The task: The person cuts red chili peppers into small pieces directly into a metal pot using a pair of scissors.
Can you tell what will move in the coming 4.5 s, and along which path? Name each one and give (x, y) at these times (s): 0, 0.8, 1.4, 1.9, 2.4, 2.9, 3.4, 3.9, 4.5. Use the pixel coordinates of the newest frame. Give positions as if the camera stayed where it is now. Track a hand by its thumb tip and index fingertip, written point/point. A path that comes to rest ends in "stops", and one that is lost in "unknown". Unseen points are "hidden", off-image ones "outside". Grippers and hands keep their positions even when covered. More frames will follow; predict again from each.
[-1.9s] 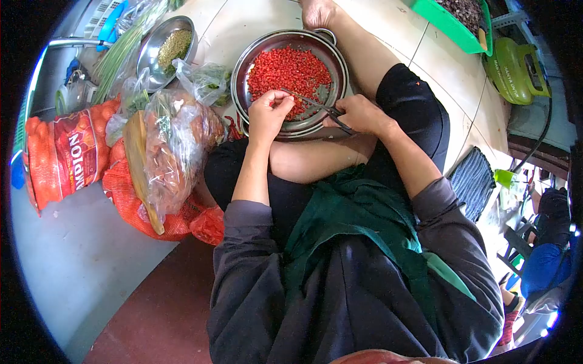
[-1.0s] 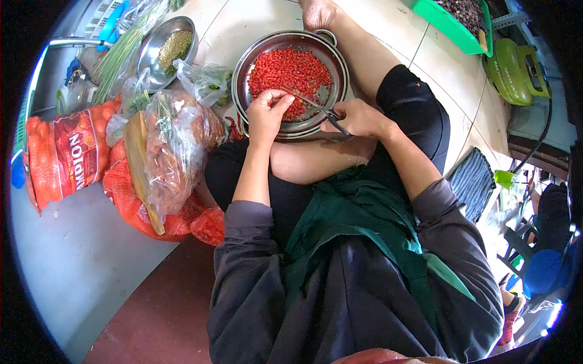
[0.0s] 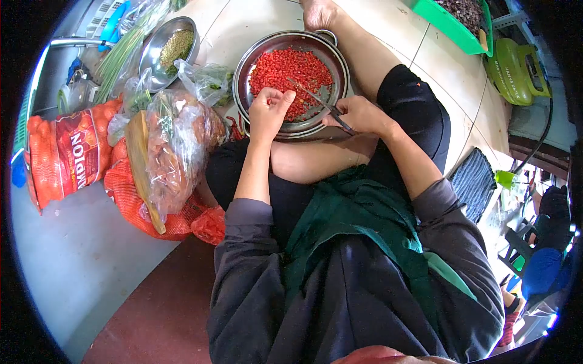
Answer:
red chili peppers: (278, 98) (291, 104) stops

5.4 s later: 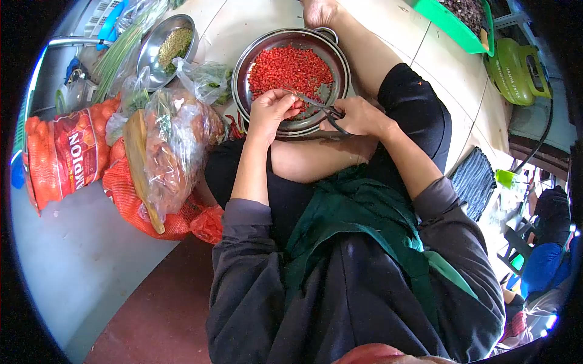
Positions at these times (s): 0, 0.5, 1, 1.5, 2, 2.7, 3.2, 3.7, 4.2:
left hand: (292, 95)/(292, 94) (289, 94)/(290, 92) (288, 93)/(287, 93) (290, 95)/(289, 92) (291, 96)/(286, 93) stops

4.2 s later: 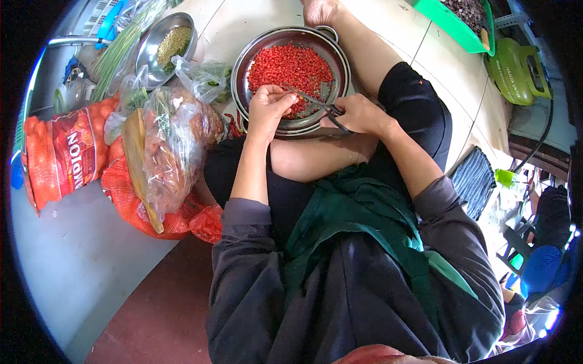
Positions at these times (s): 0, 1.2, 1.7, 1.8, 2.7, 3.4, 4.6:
left hand: (292, 95)/(282, 91) (290, 93)/(280, 92) (291, 93)/(278, 91) (290, 92)/(277, 91) (282, 87)/(278, 88) (234, 117)/(232, 118) (285, 97)/(284, 93)
right hand: (326, 122)/(341, 115) (327, 122)/(340, 115) (326, 122)/(338, 115) (326, 121)/(339, 115) (329, 119)/(340, 104) (353, 121)/(358, 108) (326, 132)/(334, 122)

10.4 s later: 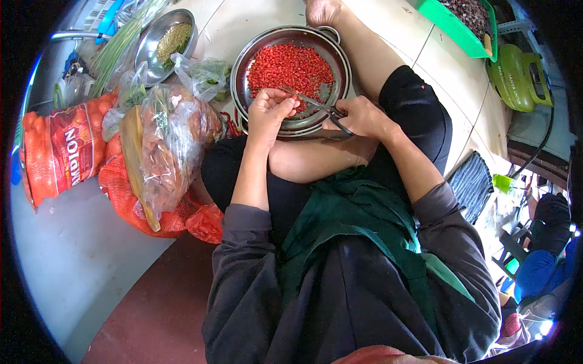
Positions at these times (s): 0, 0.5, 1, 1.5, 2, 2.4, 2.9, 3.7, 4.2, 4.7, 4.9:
black-handled scissors: (325, 108) (324, 110) (324, 111) (324, 111) (325, 108) (325, 108) (328, 103) (328, 88) stops
left hand: (291, 99)/(284, 95) (292, 99)/(284, 97) (290, 98)/(283, 98) (290, 97)/(282, 96) (287, 96)/(281, 91) (287, 96)/(280, 90) (290, 98)/(285, 96) (216, 101)/(217, 100) (220, 103)/(221, 105) (243, 91)/(241, 94) (219, 90)/(221, 90)
right hand: (327, 125)/(335, 114) (326, 128)/(337, 118) (326, 128)/(337, 117) (328, 128)/(336, 118) (325, 125)/(339, 118) (326, 124)/(334, 113) (326, 119)/(345, 112) (327, 106)/(346, 99) stops

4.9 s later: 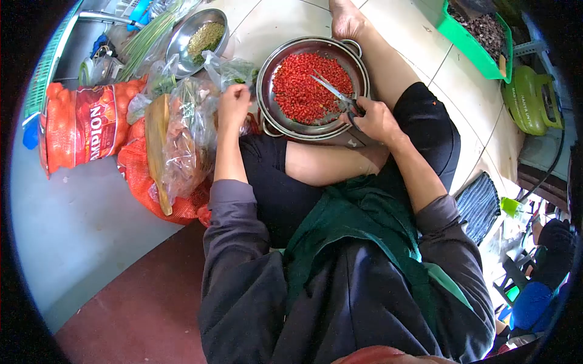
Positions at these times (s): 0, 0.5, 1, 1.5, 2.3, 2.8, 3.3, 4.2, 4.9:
black-handled scissors: (344, 99) (343, 100) (340, 111) (339, 116) stops
red chili peppers: hidden hidden (267, 110) (309, 107) (309, 108) stops
left hand: (246, 89)/(248, 90) (252, 106)/(250, 107) (267, 100)/(265, 93) (313, 105)/(312, 100) stops
right hand: (345, 117)/(360, 112) (341, 118)/(358, 113) (339, 129)/(352, 123) (337, 134)/(354, 130) (343, 130)/(353, 123) (341, 132)/(356, 125) stops

